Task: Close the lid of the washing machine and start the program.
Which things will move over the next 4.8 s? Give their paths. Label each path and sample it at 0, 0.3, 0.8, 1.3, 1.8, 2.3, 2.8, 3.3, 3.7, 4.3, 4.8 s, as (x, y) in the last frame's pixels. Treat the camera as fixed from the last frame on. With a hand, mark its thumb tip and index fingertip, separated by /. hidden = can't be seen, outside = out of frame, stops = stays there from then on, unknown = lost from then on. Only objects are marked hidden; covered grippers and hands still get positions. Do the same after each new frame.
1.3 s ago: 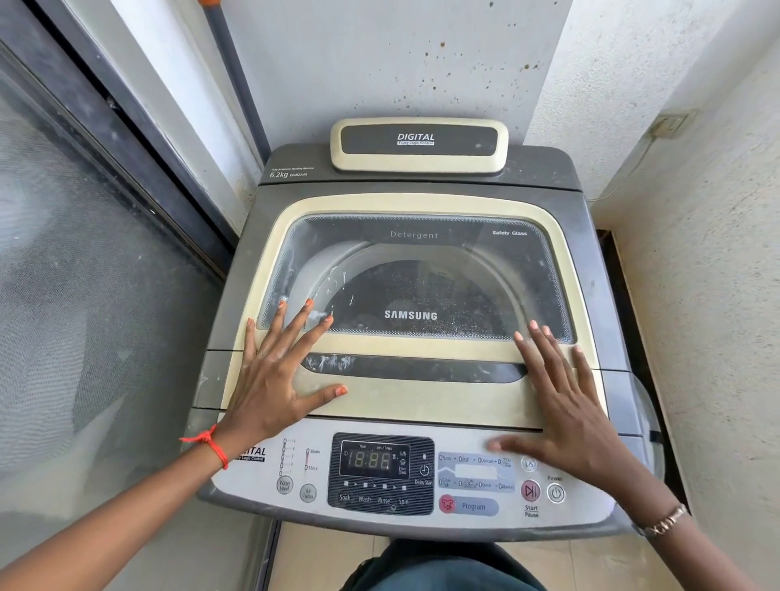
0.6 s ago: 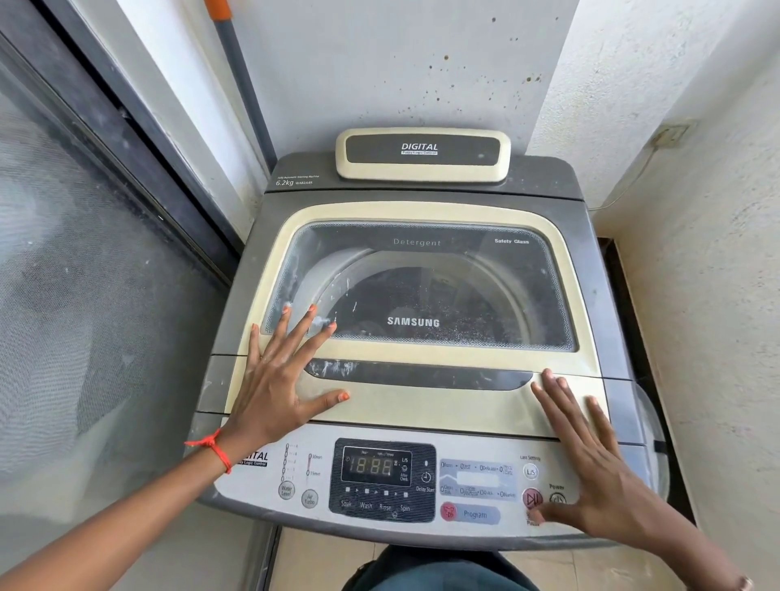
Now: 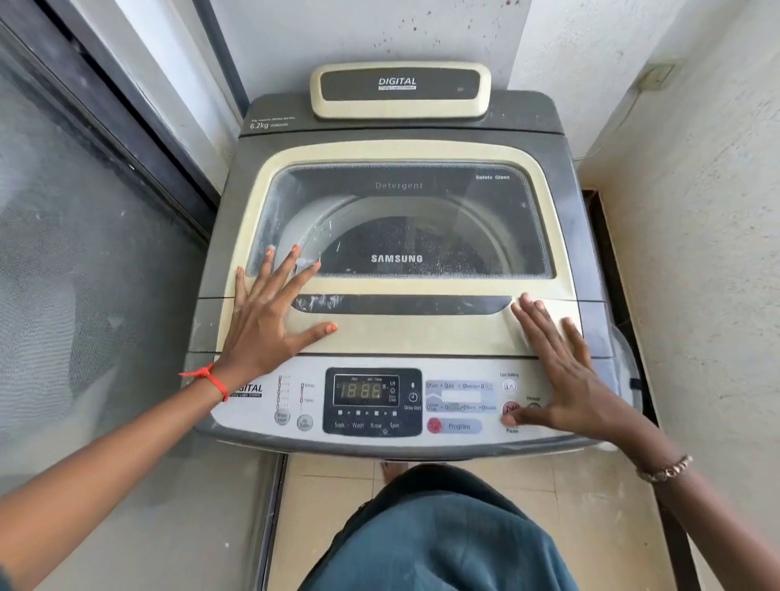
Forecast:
right hand: (495, 419)/(509, 304) (494, 423)/(509, 303) (498, 418)/(516, 301) (499, 415)/(516, 302) (497, 419)/(513, 301) (498, 416)/(514, 303) (498, 416)/(514, 302) (500, 415)/(515, 302) (501, 414)/(515, 302) (528, 409)/(517, 303) (512, 409)/(516, 300)

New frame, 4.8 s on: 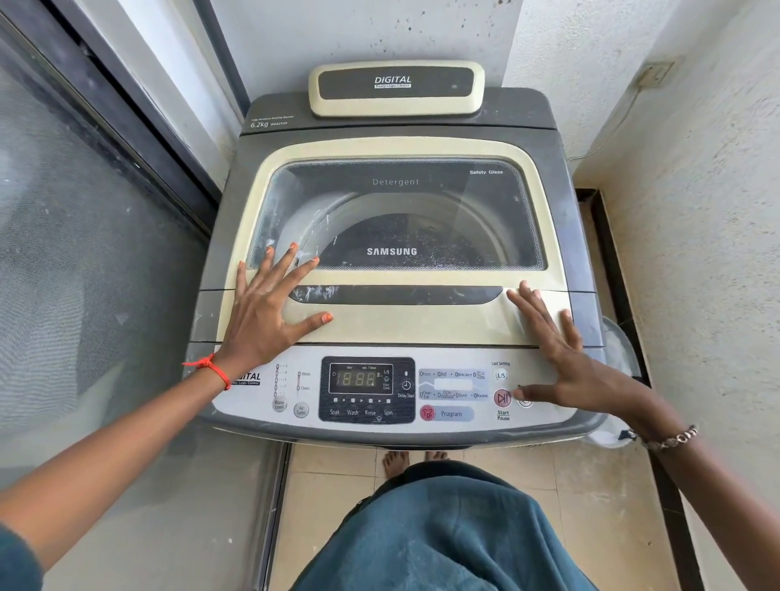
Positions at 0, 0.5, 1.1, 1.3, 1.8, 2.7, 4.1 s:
left hand: (333, 309)/(316, 254) (334, 308)/(307, 242) (335, 307)/(298, 235) (336, 308)/(282, 236) (337, 308)/(284, 238) stops
right hand: (503, 396)/(506, 289) (471, 313)/(501, 254) (465, 291)/(498, 251) (463, 290)/(500, 250) (462, 289)/(502, 248) (462, 291)/(501, 248) (464, 296)/(502, 249)

